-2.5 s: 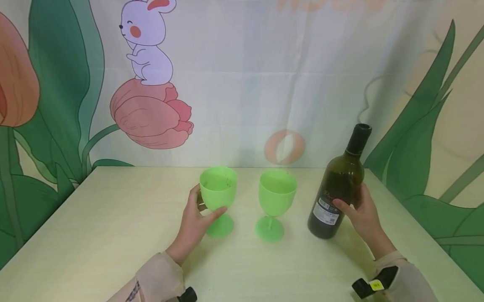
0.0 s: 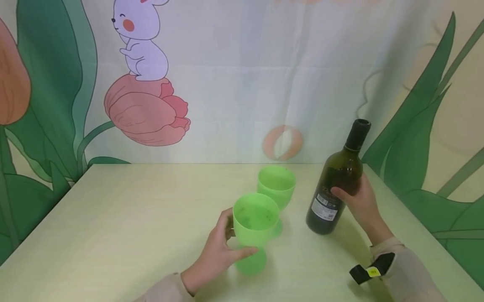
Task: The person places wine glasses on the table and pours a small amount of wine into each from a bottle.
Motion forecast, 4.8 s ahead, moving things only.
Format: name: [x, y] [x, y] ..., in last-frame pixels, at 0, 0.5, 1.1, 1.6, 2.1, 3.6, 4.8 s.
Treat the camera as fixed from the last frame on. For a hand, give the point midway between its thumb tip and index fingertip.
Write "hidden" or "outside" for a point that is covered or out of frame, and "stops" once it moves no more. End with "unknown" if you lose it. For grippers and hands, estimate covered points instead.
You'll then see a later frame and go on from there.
dark green wine bottle: [338, 181] [338, 181] [343, 176] [347, 178] [341, 193] [332, 218] [335, 219]
right hand: [330, 173] [329, 173] [333, 171] [335, 172] [328, 187] [317, 217] [322, 218]

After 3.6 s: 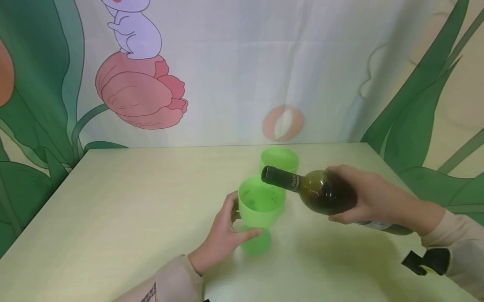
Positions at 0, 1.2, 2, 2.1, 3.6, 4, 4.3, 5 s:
dark green wine bottle: [335, 195] [338, 195] [345, 195] [346, 195] [352, 192] stops
right hand: [320, 194] [324, 195] [331, 196] [332, 196] [337, 194] stops

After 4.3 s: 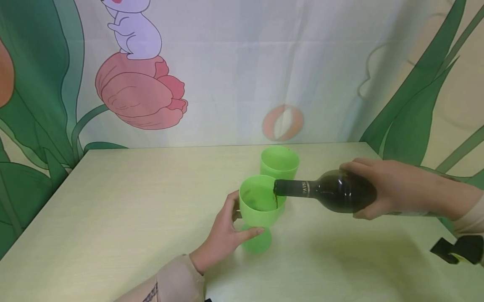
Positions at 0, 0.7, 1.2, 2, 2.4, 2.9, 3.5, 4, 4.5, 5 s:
dark green wine bottle: [352, 191] [352, 192] [352, 192] [353, 192] [352, 195] [352, 197] [354, 199] [354, 202] [355, 204] [351, 197]

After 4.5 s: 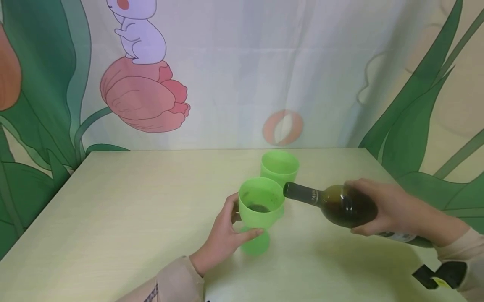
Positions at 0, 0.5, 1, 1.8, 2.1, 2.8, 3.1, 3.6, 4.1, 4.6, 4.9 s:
green plastic wine glass: [259, 211] [259, 210] [256, 207] [246, 195] [243, 192] [240, 187] stops
dark green wine bottle: [354, 209] [350, 202] [356, 190] [348, 171] [348, 166] [351, 161] stops
left hand: [255, 206] [254, 205] [253, 202] [244, 192] [241, 189] [238, 184] stops
right hand: [338, 205] [334, 196] [341, 184] [338, 164] [339, 160] [343, 153] [345, 152] [346, 154] [348, 155] [350, 157] [361, 149]

